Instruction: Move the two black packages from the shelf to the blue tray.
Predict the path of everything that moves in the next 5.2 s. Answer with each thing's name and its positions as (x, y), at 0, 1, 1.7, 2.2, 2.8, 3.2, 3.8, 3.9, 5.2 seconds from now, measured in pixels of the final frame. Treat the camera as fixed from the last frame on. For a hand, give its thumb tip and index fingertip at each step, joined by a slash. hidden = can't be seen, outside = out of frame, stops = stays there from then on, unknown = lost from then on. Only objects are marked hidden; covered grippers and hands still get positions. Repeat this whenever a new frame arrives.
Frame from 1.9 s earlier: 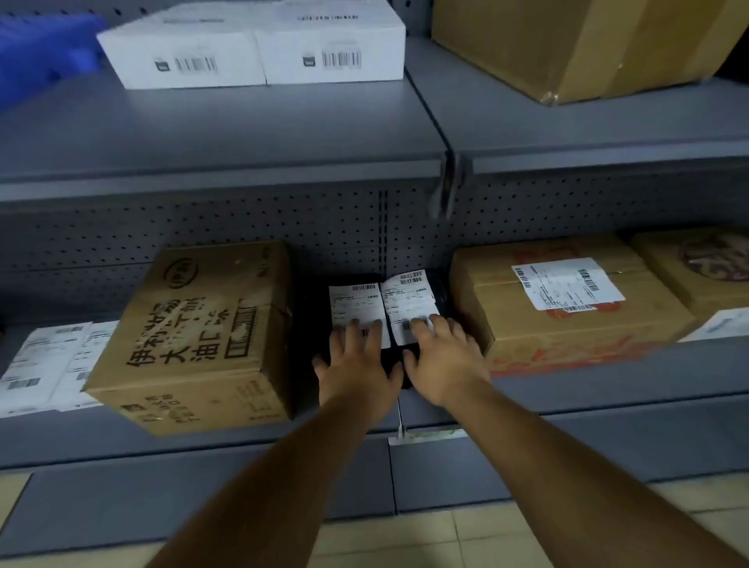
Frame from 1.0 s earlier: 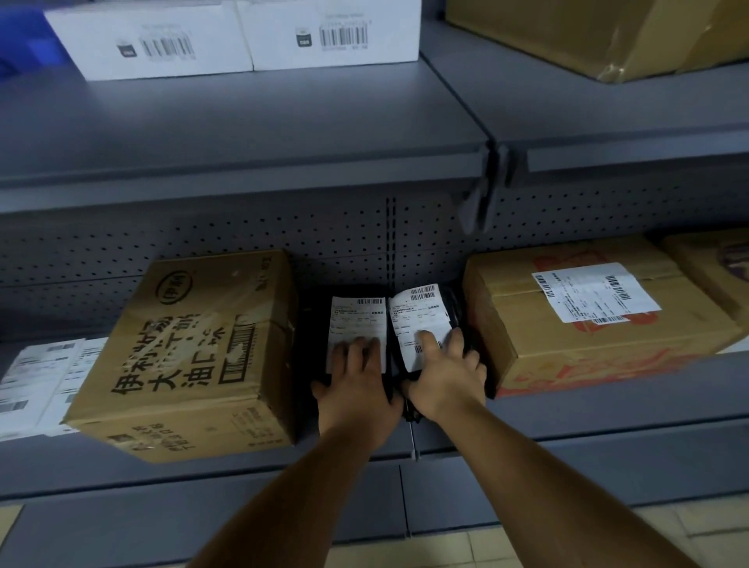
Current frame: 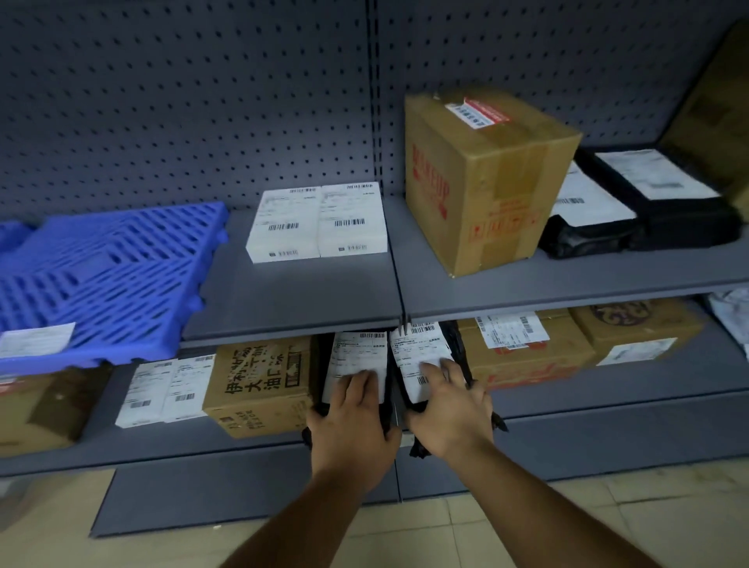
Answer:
black package with flat white label: (355, 379) (219, 479) outside outside outside outside outside outside outside
black package with curled white label: (429, 369) (336, 480) (140, 550) outside outside outside outside outside outside
left hand: (394, 414)/(372, 365) outside/(231, 476) outside outside outside outside outside outside outside
right hand: (405, 407)/(423, 360) (274, 566)/(325, 467) outside/(120, 561) outside outside outside outside outside outside

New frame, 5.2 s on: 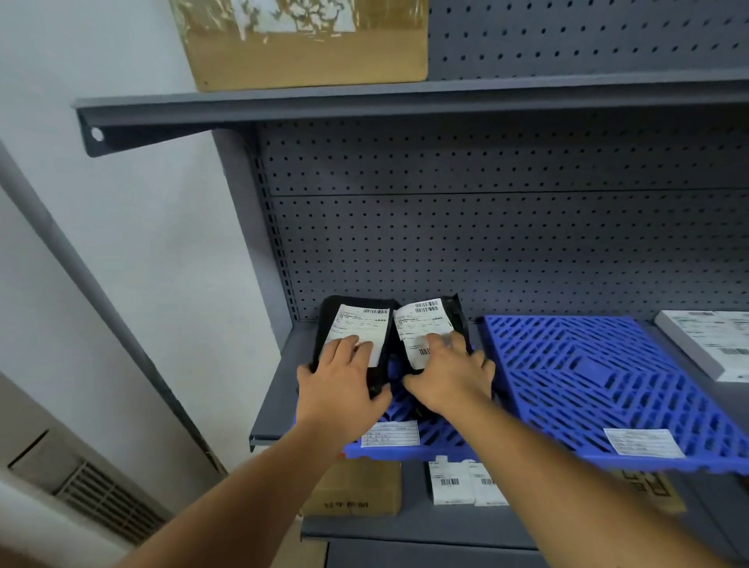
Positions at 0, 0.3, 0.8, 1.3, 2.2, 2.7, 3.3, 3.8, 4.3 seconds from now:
left hand: (388, 381)/(368, 338) (388, 372)/(367, 332) (388, 371)/(370, 330) (444, 389)/(425, 343) outside outside outside unknown
right hand: (403, 375)/(426, 340) (408, 351)/(437, 325) (411, 360)/(441, 333) (467, 385)/(501, 357) outside outside outside unknown

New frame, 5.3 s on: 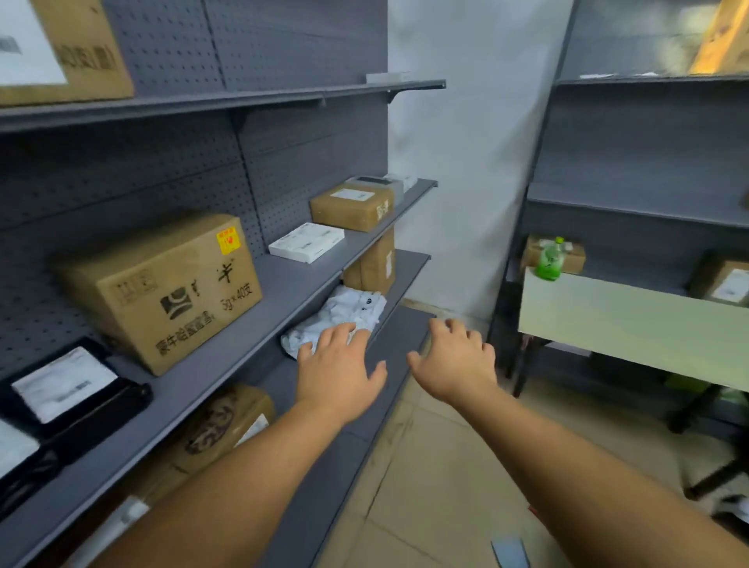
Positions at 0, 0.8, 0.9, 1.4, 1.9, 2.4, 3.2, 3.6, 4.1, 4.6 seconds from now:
black package with wide white label: (18, 463) (18, 463) (18, 463) (18, 463) (18, 463) outside outside outside outside outside
flat black package with white label: (73, 396) (73, 396) (73, 396) (73, 396) (73, 396) (66, 389) (66, 381) (49, 354) (1, 321) outside
left hand: (381, 361)/(366, 334) (151, 367)/(131, 351) (122, 376)/(98, 361) (6, 440)/outside (9, 443)/outside (36, 442)/outside (9, 440)/outside outside outside outside
right hand: (408, 349)/(431, 324) (166, 354)/(186, 325) (140, 364)/(163, 339) (41, 411)/(50, 381) (6, 427)/(22, 391) (27, 418)/(34, 386) (22, 411)/(38, 384) (11, 379)/(23, 351) outside outside

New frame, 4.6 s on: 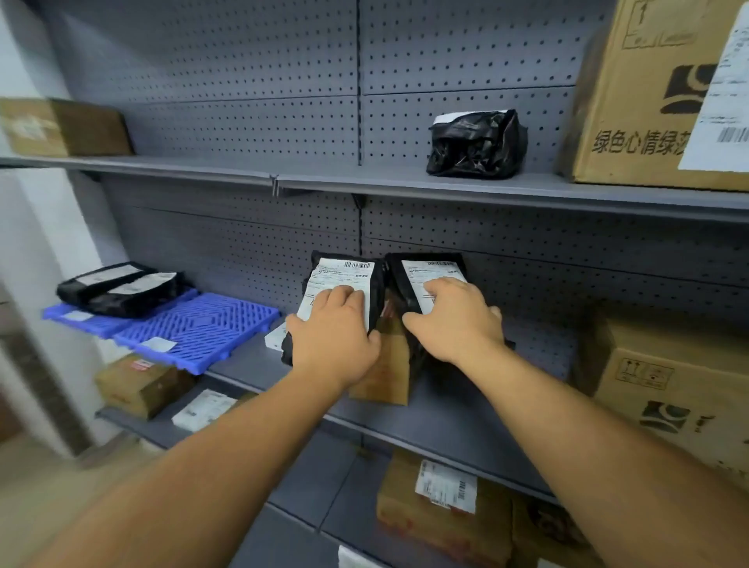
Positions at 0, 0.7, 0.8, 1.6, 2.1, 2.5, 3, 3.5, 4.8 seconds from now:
black package with wide white label: (339, 302) (132, 336) (106, 344) outside outside outside outside outside (7, 263)
flat black package with white label: (432, 299) (207, 312) (182, 315) (34, 343) outside outside outside outside (46, 251)
left hand: (374, 325)/(360, 295) (150, 349)/(140, 330) (125, 355)/(114, 339) outside outside outside outside outside (7, 267)/(11, 256)
right hand: (407, 310)/(426, 280) (185, 329)/(211, 302) (163, 334)/(187, 306) (12, 364)/(32, 334) outside outside outside outside (23, 257)/(48, 249)

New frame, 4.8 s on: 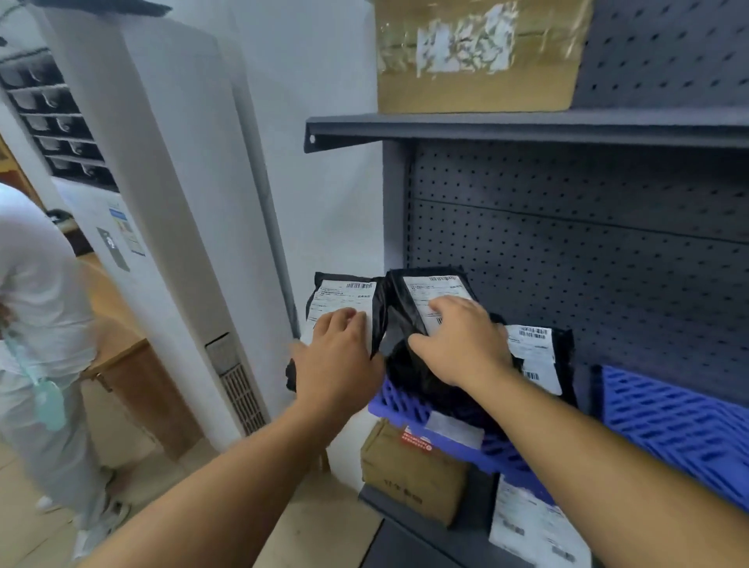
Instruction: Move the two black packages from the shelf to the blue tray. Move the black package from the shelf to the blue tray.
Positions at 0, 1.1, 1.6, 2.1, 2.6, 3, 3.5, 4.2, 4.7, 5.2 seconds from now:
black package with wide white label: (342, 322) (448, 317) (443, 326) (443, 326) (443, 326) (443, 326) (443, 326) hidden hidden hidden
flat black package with white label: (435, 314) (553, 349) (556, 355) (556, 355) (556, 355) (556, 355) (556, 355) hidden hidden hidden
left hand: (379, 347)/(366, 317) (493, 322)/(471, 303) (498, 323)/(477, 301) (531, 341)/(511, 313) (593, 382)/(569, 342) (690, 462)/(665, 407) outside unknown
right hand: (413, 331)/(429, 306) (529, 323)/(555, 319) (542, 323)/(555, 317) (572, 339)/(588, 326) (642, 380)/(663, 365) (736, 463)/outside outside unknown

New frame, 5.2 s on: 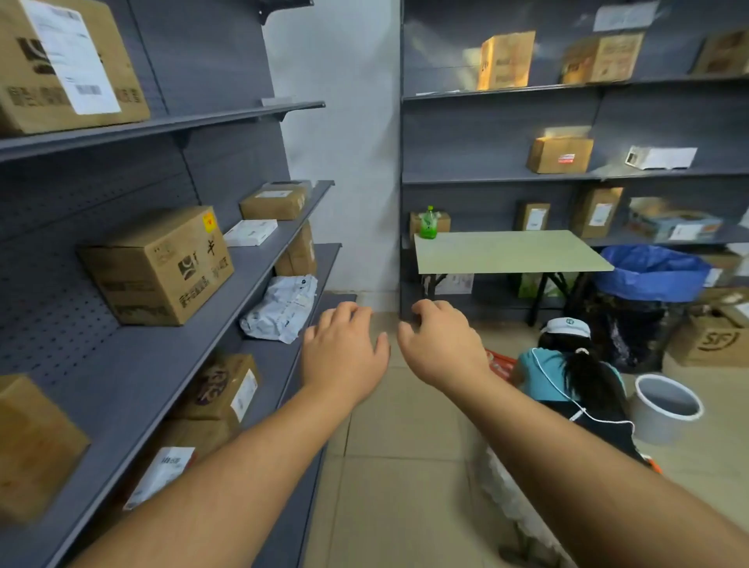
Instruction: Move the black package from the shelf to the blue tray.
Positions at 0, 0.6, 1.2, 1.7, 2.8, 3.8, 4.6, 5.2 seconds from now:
left hand: (382, 332)/(369, 312) (413, 257)/(402, 246) (360, 224)/(351, 216) (291, 210)/(277, 203) (126, 199)/(91, 192) outside outside outside
right hand: (405, 320)/(414, 308) (429, 253)/(432, 252) (371, 219)/(376, 215) (301, 204)/(303, 204) (130, 156)/(110, 146) outside outside outside

